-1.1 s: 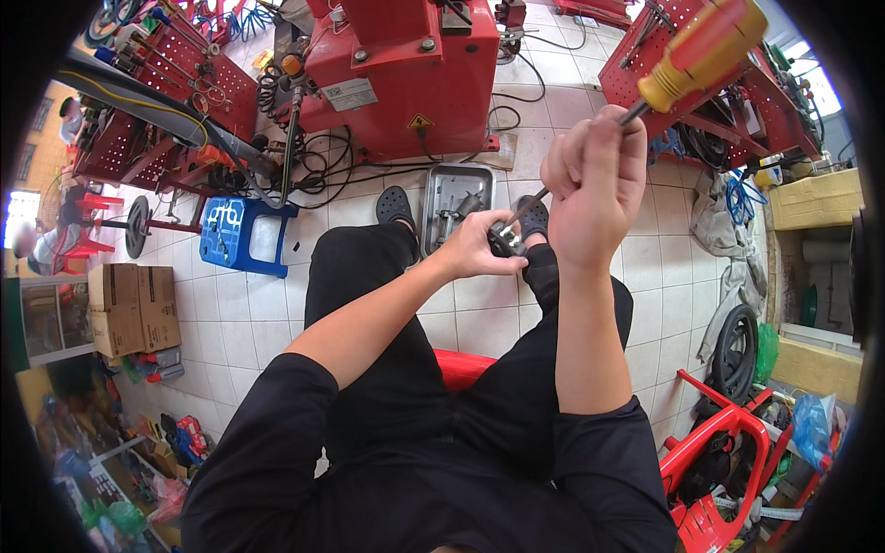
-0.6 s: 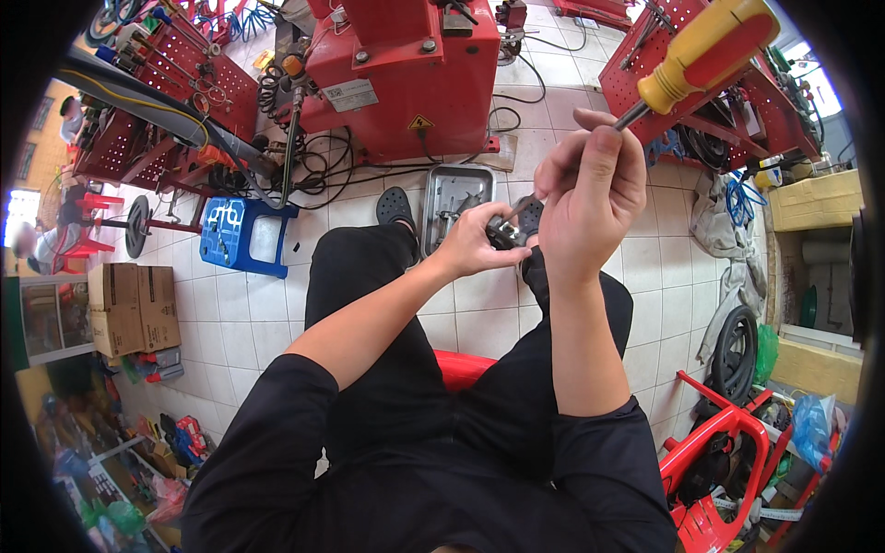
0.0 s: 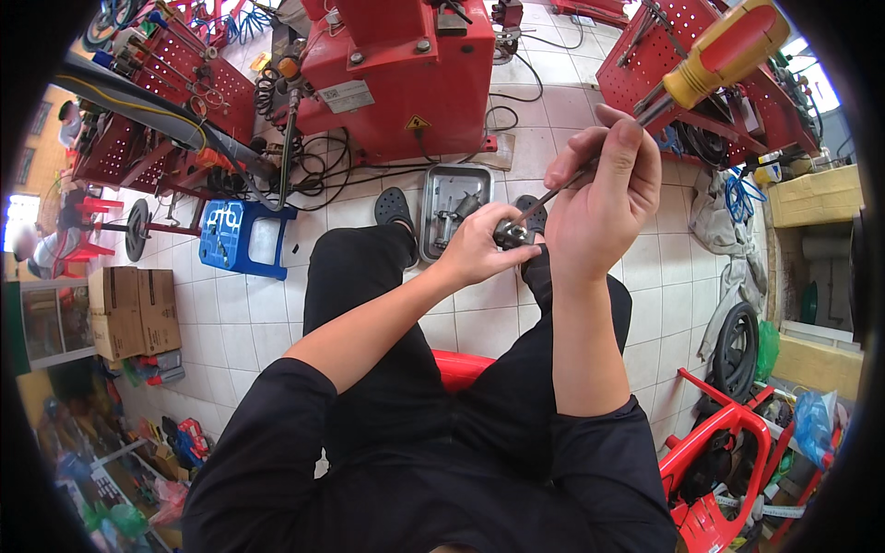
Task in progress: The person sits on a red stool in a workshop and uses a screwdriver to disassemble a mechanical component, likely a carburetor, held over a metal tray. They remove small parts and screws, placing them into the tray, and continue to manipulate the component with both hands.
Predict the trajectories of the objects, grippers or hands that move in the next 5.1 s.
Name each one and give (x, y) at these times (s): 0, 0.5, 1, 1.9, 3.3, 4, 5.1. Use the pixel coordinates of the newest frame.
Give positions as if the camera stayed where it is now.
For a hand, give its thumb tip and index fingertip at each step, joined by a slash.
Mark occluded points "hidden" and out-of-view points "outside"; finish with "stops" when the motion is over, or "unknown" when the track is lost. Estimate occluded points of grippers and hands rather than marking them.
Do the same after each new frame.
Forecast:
long screwdriver with yellow and red handle: (658, 105) (644, 90) (644, 90) (613, 81) (615, 83) (598, 80) (661, 192)
small metal carburetor part: (513, 235) (500, 214) (497, 213) (500, 218) (498, 219) (497, 218) (513, 247)
left hand: (534, 251)/(519, 226) (515, 225)/(503, 199) (512, 226)/(506, 205) (513, 232)/(509, 212) (513, 234)/(508, 215) (513, 236)/(508, 215) (524, 265)/(522, 241)
right hand: (633, 123)/(603, 111) (595, 120)/(605, 108) (608, 119)/(585, 82) (564, 128)/(559, 113) (550, 133)/(555, 132) (544, 141)/(539, 126) (715, 188)/(707, 117)

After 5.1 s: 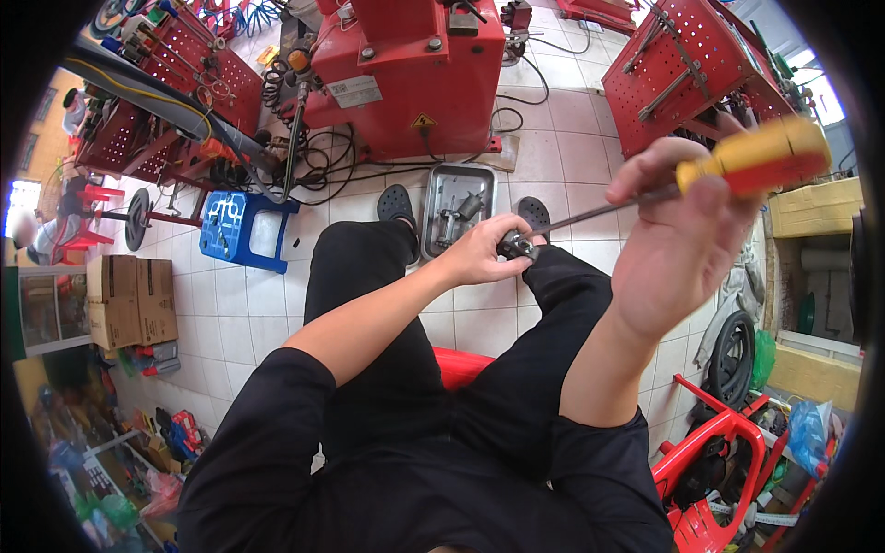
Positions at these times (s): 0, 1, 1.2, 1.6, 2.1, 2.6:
long screwdriver with yellow and red handle: (669, 192) (687, 264) (685, 264) (688, 259) (689, 263) (703, 298)
right hand: (721, 189)/(714, 123) (796, 327)/(781, 229) (797, 314)/(775, 224) (802, 287)/(775, 205) (805, 304)/(782, 219) (810, 385)/(801, 296)

